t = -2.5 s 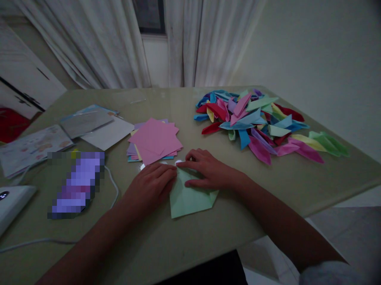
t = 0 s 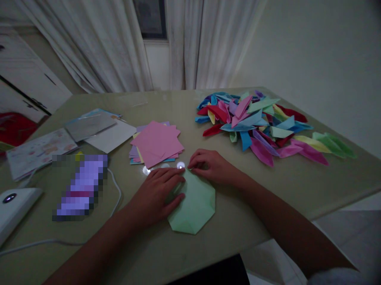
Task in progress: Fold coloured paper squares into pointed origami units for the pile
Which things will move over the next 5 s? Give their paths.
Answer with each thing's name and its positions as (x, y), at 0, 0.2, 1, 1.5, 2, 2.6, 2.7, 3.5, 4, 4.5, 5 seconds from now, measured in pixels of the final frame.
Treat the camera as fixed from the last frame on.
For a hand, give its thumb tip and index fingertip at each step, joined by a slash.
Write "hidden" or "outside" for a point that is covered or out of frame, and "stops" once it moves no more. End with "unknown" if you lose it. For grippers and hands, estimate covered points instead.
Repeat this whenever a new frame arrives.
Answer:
light green origami paper: (192, 203) (192, 203) (192, 204) (192, 205) (192, 204) (195, 191) (195, 192) (200, 189) (201, 179) (194, 181) (183, 165)
left hand: (181, 195)/(186, 183) (182, 195)/(188, 177) (182, 196)/(190, 177) (182, 196)/(192, 177) (181, 195)/(192, 178) (164, 182)/(181, 174) (162, 189)/(181, 182) (182, 199)/(189, 189) (181, 188)/(183, 189) (175, 175)/(175, 177) (164, 166)/(163, 158)
right hand: (192, 170)/(188, 170) (194, 174)/(188, 175) (196, 178)/(188, 180) (200, 176)/(189, 177) (201, 174)/(192, 175) (201, 159)/(198, 156) (203, 160)/(199, 158) (200, 168)/(196, 164) (196, 165)/(195, 162) (190, 168)/(188, 166) (195, 161)/(201, 154)

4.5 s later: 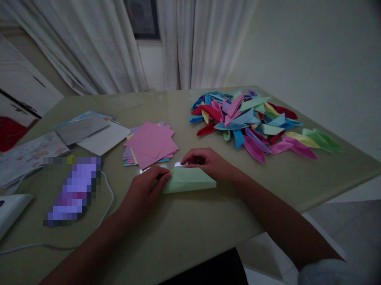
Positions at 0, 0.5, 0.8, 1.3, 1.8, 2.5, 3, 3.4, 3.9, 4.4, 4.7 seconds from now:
light green origami paper: (188, 180) (176, 164) (177, 164) (179, 167) (180, 164) (179, 164) (184, 154) (183, 156) (178, 157) stops
left hand: (169, 174)/(169, 177) (157, 166)/(157, 159) (164, 168)/(160, 159) (169, 170)/(167, 174) (175, 175)/(173, 180) (179, 179)/(178, 182) (168, 166)/(172, 165) (169, 170)/(162, 169) (162, 165)/(160, 161) (162, 164)/(161, 162) (165, 166)/(164, 162)
right hand: (183, 168)/(181, 166) (188, 160)/(194, 153) (188, 157)/(192, 149) (188, 154)/(189, 151) (190, 148)/(189, 145) (186, 151)/(187, 166) (198, 137)/(197, 154) (194, 140)/(192, 151) (193, 146)/(196, 141) (190, 152)/(191, 146) (188, 154)/(191, 146)

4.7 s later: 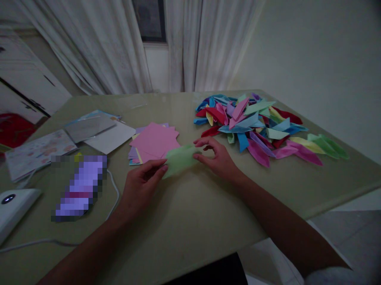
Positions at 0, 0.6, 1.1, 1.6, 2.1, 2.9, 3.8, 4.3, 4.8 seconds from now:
light green origami paper: (180, 160) (181, 164) (178, 156) (175, 154) (175, 154) (180, 153) (182, 154) (180, 154) (171, 153)
left hand: (170, 166)/(168, 163) (173, 168)/(171, 170) (178, 173)/(173, 168) (179, 177)/(174, 167) (180, 179)/(173, 168) (183, 180)/(176, 172) (181, 178)/(177, 168) (182, 179)/(181, 171) (178, 174)/(177, 171)
right hand: (193, 156)/(195, 147) (192, 156)/(198, 140) (181, 182)/(179, 179) (180, 172)/(183, 170) (180, 170)/(184, 170) (183, 176)/(188, 175) (182, 175)/(188, 175) (180, 177)/(185, 175) (179, 175)/(186, 171)

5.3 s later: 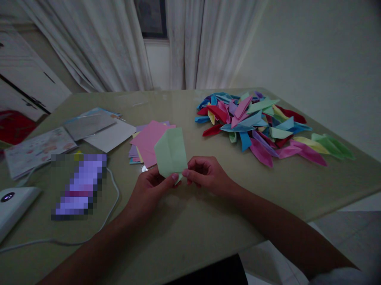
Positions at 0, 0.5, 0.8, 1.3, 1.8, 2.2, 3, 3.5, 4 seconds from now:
light green origami paper: (171, 154) (174, 154) (173, 156) (172, 156) (182, 170) (190, 195) (187, 201) (184, 199) (183, 196)
left hand: (181, 175)/(180, 173) (186, 186)/(183, 172) (187, 185)/(183, 175) (186, 183)/(182, 181) (191, 199)/(190, 183) (183, 180)/(186, 175) (177, 173)/(177, 175) (177, 170)/(178, 174) (176, 169)/(178, 172)
right hand: (181, 175)/(188, 177) (183, 173)/(191, 180) (182, 176)/(192, 180) (181, 186)/(181, 188) (188, 166)/(197, 180) (187, 168)/(195, 180) (186, 180)/(179, 178) (185, 180)/(179, 179) (180, 180)/(180, 174)

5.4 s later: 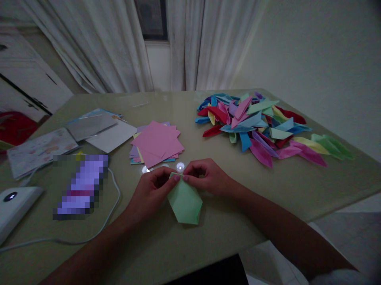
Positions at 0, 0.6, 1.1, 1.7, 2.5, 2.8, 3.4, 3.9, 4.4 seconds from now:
light green origami paper: (185, 199) (181, 197) (180, 185) (186, 180) (186, 176) (187, 175) (191, 172) (186, 173) (184, 174)
left hand: (184, 179)/(181, 179) (177, 169)/(178, 174) (172, 164)/(176, 168) (175, 171)/(180, 165) (175, 175)/(174, 155) (173, 173)/(174, 164) (179, 178)/(178, 171) (179, 178)/(170, 173) (176, 175)/(168, 172)
right hand: (182, 180)/(184, 181) (184, 178)/(188, 184) (182, 175)/(184, 172) (183, 171)/(184, 165) (186, 176)/(181, 169) (192, 163)/(186, 162) (192, 161)/(186, 158) (187, 172)/(181, 170) (192, 171)/(186, 166)

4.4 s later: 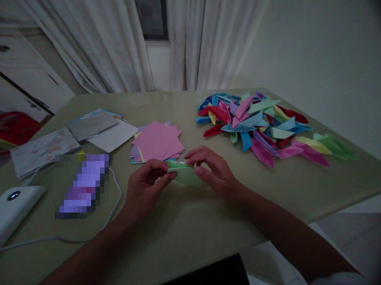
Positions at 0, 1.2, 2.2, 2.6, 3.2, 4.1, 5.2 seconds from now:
light green origami paper: (185, 173) (193, 196) (193, 201) (191, 195) (189, 191) (181, 171) (177, 190)
left hand: (176, 174)/(168, 172) (182, 178)/(182, 174) (184, 180)/(182, 179) (180, 174)/(178, 175) (181, 174)/(178, 173) (167, 168)/(168, 166) (173, 165)/(171, 172)
right hand: (193, 171)/(187, 166) (184, 179)/(188, 177) (182, 187)/(189, 181) (182, 179)/(186, 174) (184, 170)/(187, 172) (191, 153)/(192, 157) (188, 172)/(188, 164)

